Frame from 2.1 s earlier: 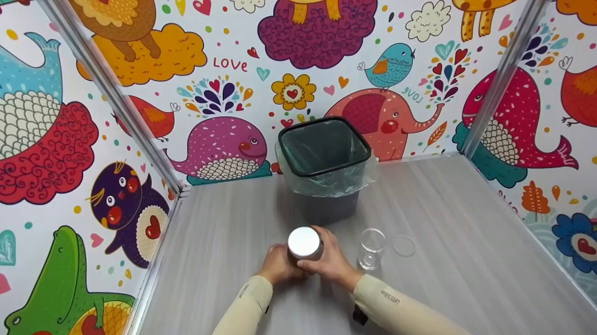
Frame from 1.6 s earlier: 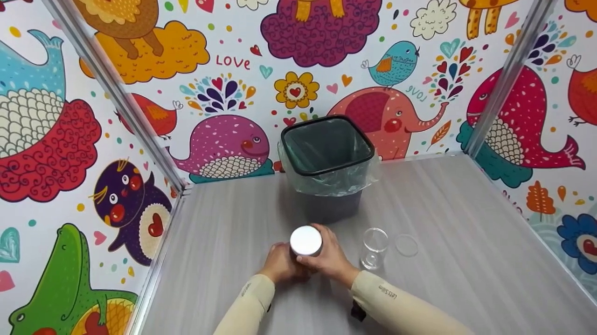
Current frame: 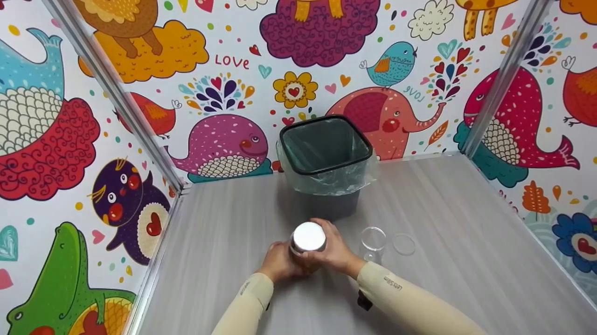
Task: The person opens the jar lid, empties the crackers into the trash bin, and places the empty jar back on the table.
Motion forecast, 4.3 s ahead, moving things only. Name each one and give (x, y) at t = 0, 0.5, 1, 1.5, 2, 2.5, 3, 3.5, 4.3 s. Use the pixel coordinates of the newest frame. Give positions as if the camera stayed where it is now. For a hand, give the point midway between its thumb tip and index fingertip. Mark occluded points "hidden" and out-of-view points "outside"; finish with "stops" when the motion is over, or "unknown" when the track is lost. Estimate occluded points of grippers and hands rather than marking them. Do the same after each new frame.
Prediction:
round silver jar lid: (309, 236) (324, 240) (333, 249) (335, 257) (334, 270) (334, 275) stops
right hand: (307, 242) (321, 245) (331, 253) (333, 262) (332, 275) (335, 278) (336, 280) (335, 280) (341, 235)

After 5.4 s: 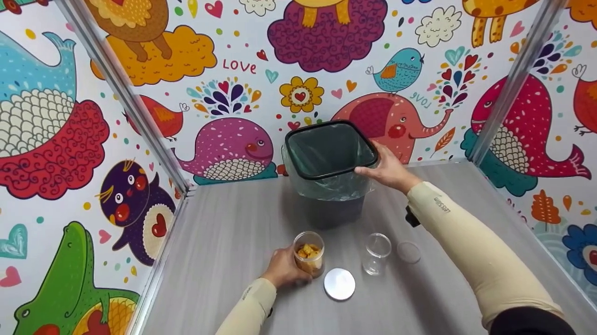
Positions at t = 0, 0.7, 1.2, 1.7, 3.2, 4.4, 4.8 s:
clear plastic cracker jar: (309, 253) (306, 248) (276, 218) (271, 161) (306, 149) (314, 154) (316, 148)
bunch of yellow crackers: (309, 255) (305, 252) (277, 224) (266, 168) (306, 153) hidden hidden
left hand: (307, 268) (306, 261) (278, 231) (266, 175) (292, 141) (306, 138) (300, 138)

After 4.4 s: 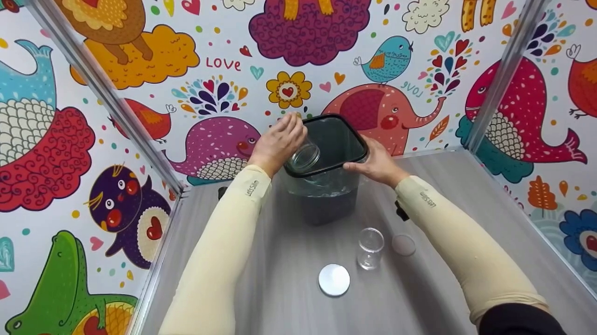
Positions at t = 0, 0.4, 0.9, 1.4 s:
clear plastic cracker jar: (301, 152) (304, 145) (284, 129) (261, 172)
left hand: (292, 135) (287, 135) (270, 142) (264, 182)

